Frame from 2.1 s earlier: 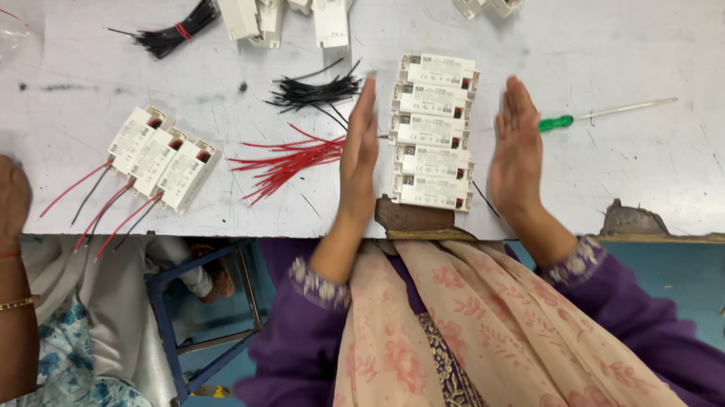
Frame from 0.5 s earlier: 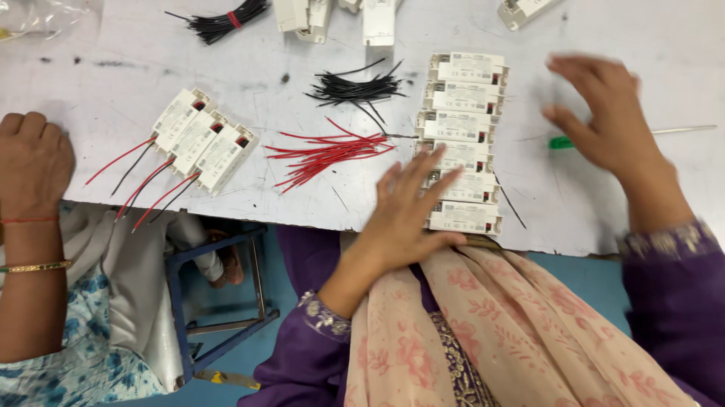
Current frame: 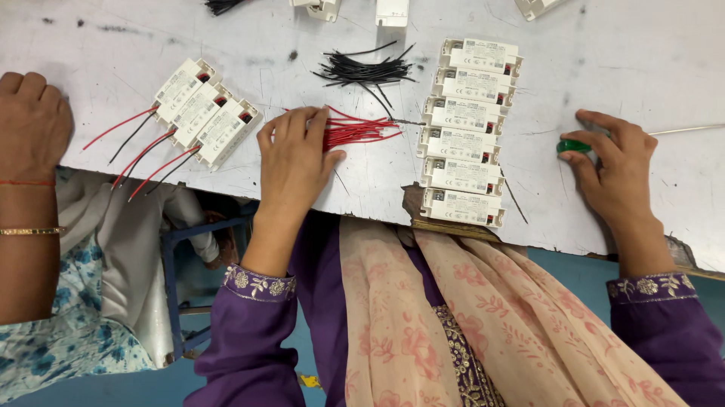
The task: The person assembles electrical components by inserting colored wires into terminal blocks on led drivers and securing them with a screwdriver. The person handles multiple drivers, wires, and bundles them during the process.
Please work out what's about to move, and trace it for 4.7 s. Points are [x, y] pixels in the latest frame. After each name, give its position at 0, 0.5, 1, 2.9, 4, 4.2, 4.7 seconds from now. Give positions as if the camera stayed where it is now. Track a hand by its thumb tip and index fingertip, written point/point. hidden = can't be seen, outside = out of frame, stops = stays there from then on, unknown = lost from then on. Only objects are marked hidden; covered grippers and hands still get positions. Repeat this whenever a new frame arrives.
green-handled screwdriver: [646, 135] [622, 138] [634, 133] [633, 135] [574, 216] [573, 216] [560, 219]
bunch of black wires: [365, 71] [370, 72] [384, 69] hidden [423, 192] stops
left hand: [344, 155]/[328, 110] [372, 90]/[362, 39] [374, 79]/[371, 65] unknown
right hand: [563, 154]/[568, 145] [547, 135]/[550, 125] [539, 130]/[548, 119] [558, 127]/[563, 120] outside/[629, 242] outside/[621, 250] outside/[604, 257]

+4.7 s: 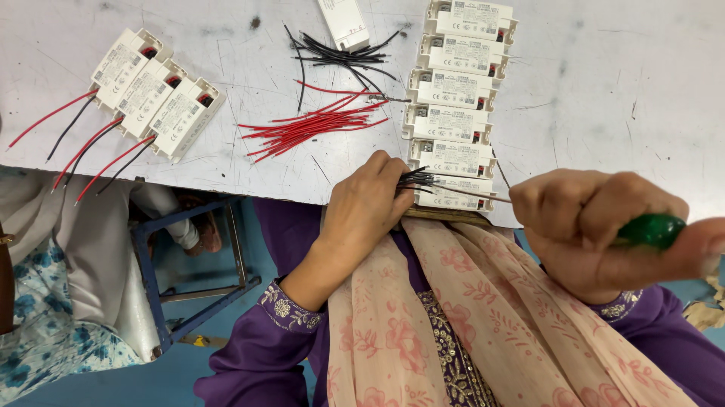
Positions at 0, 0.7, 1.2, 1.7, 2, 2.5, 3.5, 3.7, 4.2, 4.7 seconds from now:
green-handled screwdriver: [555, 208] [540, 216] [578, 170] [555, 166] [558, 168] [550, 188] [556, 190] [555, 183] [578, 125] [577, 121]
bunch of black wires: [411, 180] [413, 173] [381, 124] [397, 139] [399, 141] [409, 148] [420, 159] [419, 155] [390, 100] [407, 112]
left hand: [409, 192]/[398, 174] [411, 186]/[403, 167] [382, 140]/[380, 124] [402, 151]/[392, 137] [399, 151]/[391, 142] [405, 160]/[400, 142] [413, 174]/[405, 154] [412, 169]/[407, 152] [386, 112]/[385, 95] [408, 125]/[400, 109]
right hand: outside/[598, 243] [689, 252]/[573, 252] outside/[626, 200] outside/[596, 192] outside/[598, 198] [721, 219]/[580, 225] outside/[590, 225] [724, 196]/[587, 214] outside/[627, 149] outside/[616, 144]

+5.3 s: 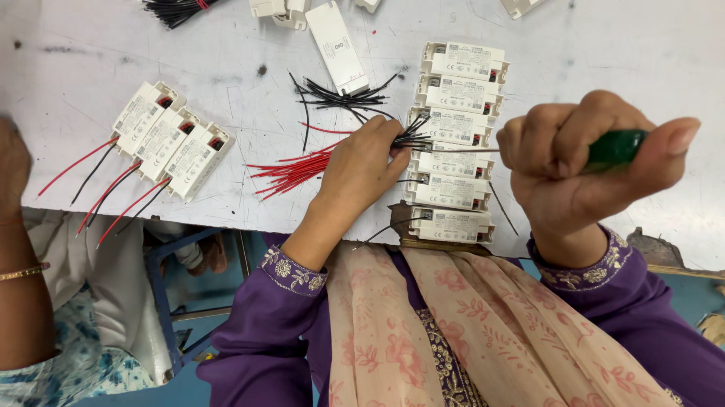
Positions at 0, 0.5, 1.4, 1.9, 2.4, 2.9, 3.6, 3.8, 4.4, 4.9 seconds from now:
green-handled screwdriver: [538, 149] [535, 160] [531, 165] [549, 100] [530, 86] [522, 89] [530, 86] [527, 93] [526, 98] [518, 96]
bunch of black wires: [408, 139] [412, 143] [414, 146] [381, 102] [391, 98] [394, 98] [397, 103] [400, 104] [408, 106] [404, 101]
left hand: [406, 150]/[396, 139] [407, 156]/[399, 141] [410, 159]/[402, 142] [384, 112]/[377, 107] [399, 108]/[389, 102] [400, 109]/[389, 103] [402, 112]/[391, 104] [404, 113]/[393, 104] stops
right hand: [696, 146]/[576, 171] [687, 162]/[567, 189] [674, 171]/[559, 191] [719, 76]/[588, 118] [689, 40]/[566, 100] [669, 46]/[553, 104] [695, 40]/[565, 103] [676, 53]/[556, 108] [670, 66]/[552, 120] [646, 63]/[545, 110]

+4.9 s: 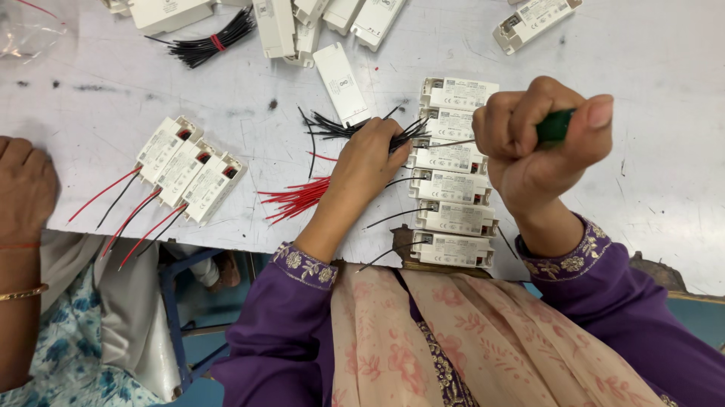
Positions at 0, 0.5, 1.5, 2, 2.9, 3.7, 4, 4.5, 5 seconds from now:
green-handled screwdriver: [504, 136] [525, 100] [523, 94] [524, 99] [506, 104] [537, 52] [540, 44] [534, 47] [539, 55]
bunch of black wires: [406, 136] [385, 114] [404, 114] [403, 115] [408, 119] [414, 74] [410, 77] [418, 72] [424, 71]
left hand: [410, 145]/[397, 141] [386, 112]/[374, 119] [404, 121]/[394, 118] [404, 124]/[393, 121] [410, 126]/[397, 121] [408, 79]/[407, 76] [410, 87]/[403, 83] [416, 84]/[406, 83] [419, 88]/[408, 86]
right hand: [610, 111]/[530, 148] [670, 54]/[564, 108] [656, 46]/[557, 104] [663, 54]/[559, 108] [622, 58]/[536, 113] outside/[576, 50] outside/[580, 42] outside/[571, 49] outside/[573, 63]

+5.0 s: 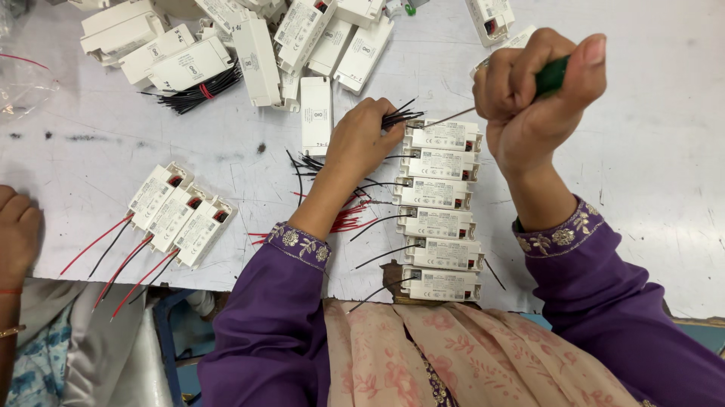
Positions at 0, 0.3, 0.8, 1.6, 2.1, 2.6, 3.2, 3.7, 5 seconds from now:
green-handled screwdriver: [498, 99] [489, 106] [499, 82] [618, 169] [633, 195] [626, 176] [594, 172] [558, 255] [556, 311]
bunch of black wires: [398, 116] [402, 119] [345, 118] [341, 203] stops
bunch of red wires: [346, 217] [346, 217] [346, 217] [346, 217] [339, 209] [261, 133] [271, 148] [387, 228] [389, 289]
plain white LED driver casing: [316, 114] [316, 114] [328, 99] [323, 162] stops
left hand: [401, 125]/[390, 123] [406, 125]/[394, 121] [358, 120]/[350, 121] [322, 197]/[314, 182] [332, 210]/[325, 201] [264, 119]/[270, 114] [275, 155]/[282, 149] [390, 236]/[384, 224] [395, 287]/[387, 281]
right hand: [607, 51]/[530, 104] [589, 59]/[519, 109] [615, 39]/[538, 74] outside/[695, 179] outside/[720, 220] outside/[703, 184] [710, 125]/[672, 176] [694, 241]/[618, 246] [702, 352]/[595, 333]

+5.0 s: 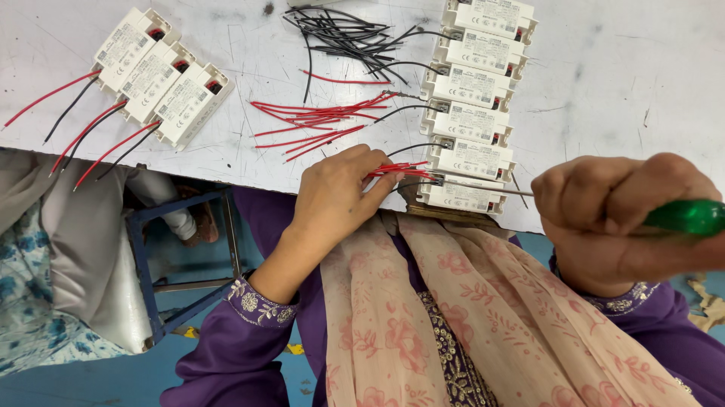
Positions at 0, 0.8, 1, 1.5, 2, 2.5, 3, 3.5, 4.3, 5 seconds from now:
green-handled screwdriver: [583, 200] [562, 208] [559, 203] [596, 173] [599, 161] [585, 162] [583, 169] [579, 173] [614, 144] [589, 121]
bunch of red wires: [391, 171] [397, 174] [394, 172] [296, 151] [402, 135] [409, 136] [408, 135] [407, 139] [357, 140] [420, 100]
left hand: [397, 173]/[386, 168] [398, 178]/[389, 173] [399, 178]/[385, 175] [320, 165]/[317, 155] [423, 140]/[407, 133] [425, 143]/[415, 133] [424, 141]/[405, 142] [423, 145]/[402, 147] [372, 142]/[365, 139] [423, 118]/[410, 106]
right hand: outside/[623, 223] outside/[589, 236] outside/[590, 228] outside/[683, 192] outside/[649, 174] outside/[621, 182] outside/[614, 193] outside/[607, 201] outside/[682, 153] outside/[624, 140]

